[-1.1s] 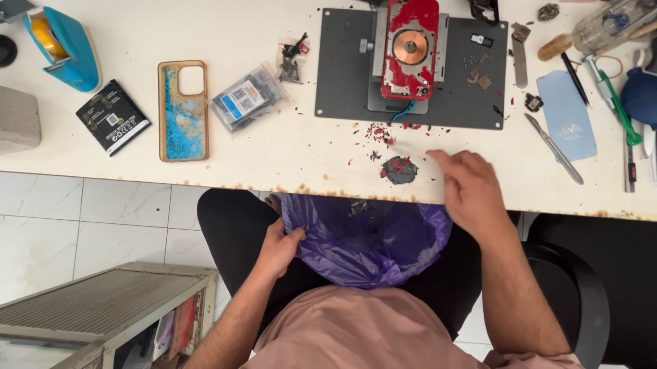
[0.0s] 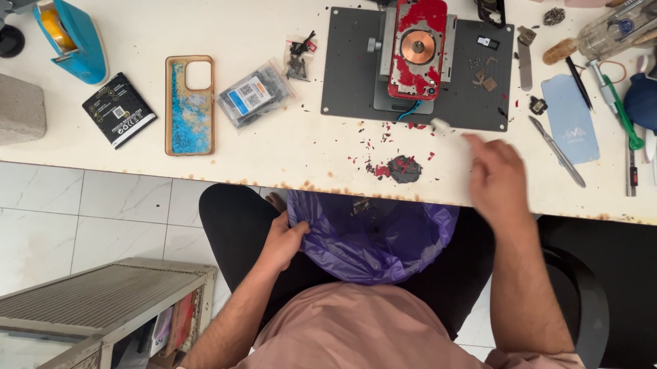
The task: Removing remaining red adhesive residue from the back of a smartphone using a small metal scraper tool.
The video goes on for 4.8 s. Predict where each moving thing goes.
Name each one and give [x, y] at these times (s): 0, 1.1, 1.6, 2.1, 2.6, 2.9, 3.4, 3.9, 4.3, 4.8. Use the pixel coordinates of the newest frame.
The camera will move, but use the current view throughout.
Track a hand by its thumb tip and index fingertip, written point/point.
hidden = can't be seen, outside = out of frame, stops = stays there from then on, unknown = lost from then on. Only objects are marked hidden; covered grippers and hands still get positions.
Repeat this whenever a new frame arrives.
small white brush: [455, 131] [464, 192] [438, 156] [400, 151] [398, 173] [401, 145] [437, 176] [435, 132] [436, 135] [432, 150]
clump of dark gray and red scraps: [404, 169] [404, 169] [386, 174] [364, 200] hidden hidden hidden hidden hidden hidden
right hand: [478, 160]/[465, 138] [476, 228]/[473, 202] [459, 179]/[449, 160] [430, 156]/[413, 145] [421, 181]/[401, 175] [429, 161]/[412, 152] [463, 199]/[450, 186] [456, 155]/[444, 139] [459, 157]/[448, 142] [454, 170]/[443, 154]

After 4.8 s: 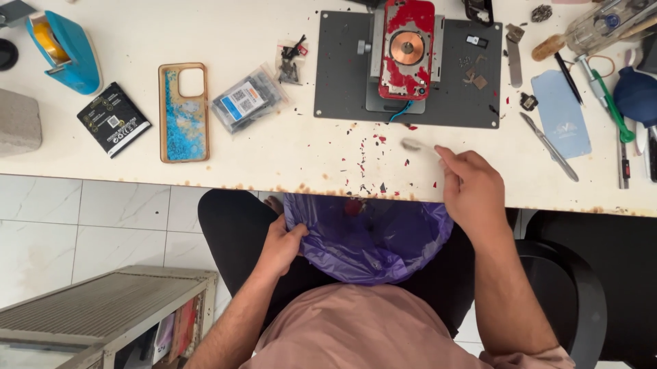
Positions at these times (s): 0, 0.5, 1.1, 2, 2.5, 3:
small white brush: [425, 149] [427, 141] [438, 139] [418, 159] [428, 135] [432, 163]
right hand: [447, 168]/[436, 153] [448, 160]/[439, 144] [461, 158]/[452, 144] [446, 178]/[430, 163] [452, 156]/[441, 147] [454, 187]/[442, 169]

